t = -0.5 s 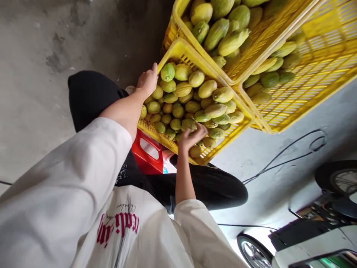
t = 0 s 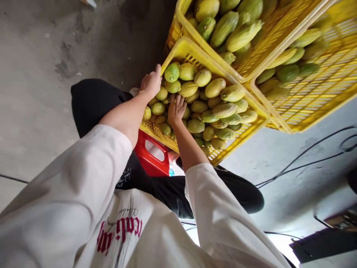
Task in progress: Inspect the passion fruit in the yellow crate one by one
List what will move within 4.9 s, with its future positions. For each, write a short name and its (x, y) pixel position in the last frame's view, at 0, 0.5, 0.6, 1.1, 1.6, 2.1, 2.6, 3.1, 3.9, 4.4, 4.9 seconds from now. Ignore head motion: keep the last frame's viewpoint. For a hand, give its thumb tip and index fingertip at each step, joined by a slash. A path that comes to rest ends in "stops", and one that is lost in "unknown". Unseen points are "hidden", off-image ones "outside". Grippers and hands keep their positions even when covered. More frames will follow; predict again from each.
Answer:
yellow plastic crate of fruit: (201, 102) (203, 101) (204, 103) (207, 104) (206, 103) (207, 103) (209, 103) (209, 104) (200, 108) stops
round yellow passion fruit: (147, 113) (147, 113) (147, 113) (147, 113) (147, 113) (147, 113) (147, 113) (147, 113) (162, 114) (174, 115) (180, 135)
oval yellow passion fruit: hidden hidden hidden hidden hidden hidden hidden hidden (176, 120) (197, 141) (203, 149)
right hand: (173, 103)/(170, 95) (174, 101)/(170, 98) (173, 103)/(172, 98) (151, 111)/(150, 110) (138, 112)/(145, 107) (140, 108)/(149, 107) (151, 105)/(150, 109) (153, 110)/(152, 110) (171, 118)/(177, 116) (210, 133)/(208, 127) (219, 145)/(209, 143)

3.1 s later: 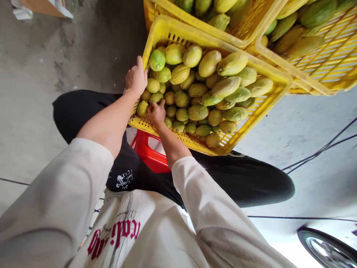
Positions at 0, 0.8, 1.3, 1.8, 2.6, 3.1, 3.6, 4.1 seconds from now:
yellow plastic crate of fruit: (206, 86) (197, 94) stops
round yellow passion fruit: (142, 109) (157, 109) (169, 109) (174, 130) (177, 135) (181, 134) (180, 132) (177, 134)
oval yellow passion fruit: hidden (175, 111) (198, 131) (207, 138) (197, 134) (196, 134) (191, 135) (188, 133)
left hand: (144, 71)/(136, 57) (166, 103)/(156, 96) (173, 118)/(172, 98) (181, 121)/(187, 114) (189, 131)/(184, 124) (187, 118)/(187, 122) (189, 121)/(189, 121) (187, 123)/(184, 128)
right hand: (150, 107)/(150, 107) (169, 110)/(174, 107) (210, 119)/(208, 113) (224, 131)/(213, 131) (202, 129)/(200, 127) (212, 124)/(202, 124) (204, 123)/(197, 128) (199, 124)/(199, 129)

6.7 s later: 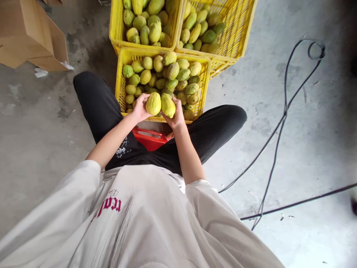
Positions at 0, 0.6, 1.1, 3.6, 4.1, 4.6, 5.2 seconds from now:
left hand: (150, 92)/(153, 96) (156, 96)/(159, 93) (162, 98)/(160, 101) (157, 97)/(155, 101) (154, 93)/(152, 101) (154, 97)/(153, 102) (154, 96)/(152, 101)

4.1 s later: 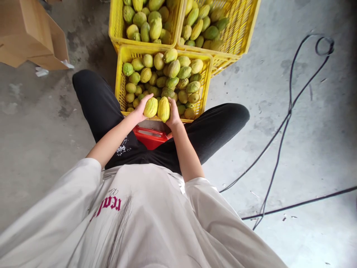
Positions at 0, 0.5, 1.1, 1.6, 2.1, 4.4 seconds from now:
oval yellow passion fruit: (163, 109) (163, 109) (164, 109) (169, 104) (167, 109) (169, 108)
right hand: (163, 94)/(163, 100) (162, 91)/(161, 98) (166, 95)/(164, 100) (172, 96)/(170, 97) (169, 97)/(167, 100) (173, 99)/(170, 99)

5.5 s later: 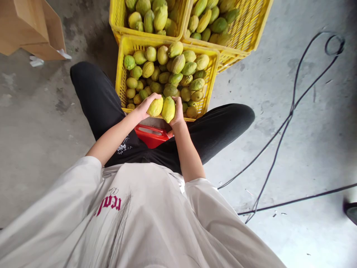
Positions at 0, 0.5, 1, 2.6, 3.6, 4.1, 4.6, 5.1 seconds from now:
left hand: (162, 94)/(162, 98) (156, 90)/(158, 95) (163, 95)/(166, 97) (162, 90)/(163, 96) (156, 89)/(157, 94) (161, 92)/(160, 95) (163, 94)/(161, 97) (162, 91)/(159, 97)

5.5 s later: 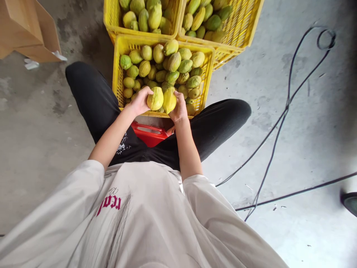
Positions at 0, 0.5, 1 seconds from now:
left hand: (155, 90)/(160, 89) (163, 95)/(157, 89) (156, 102)/(163, 90)

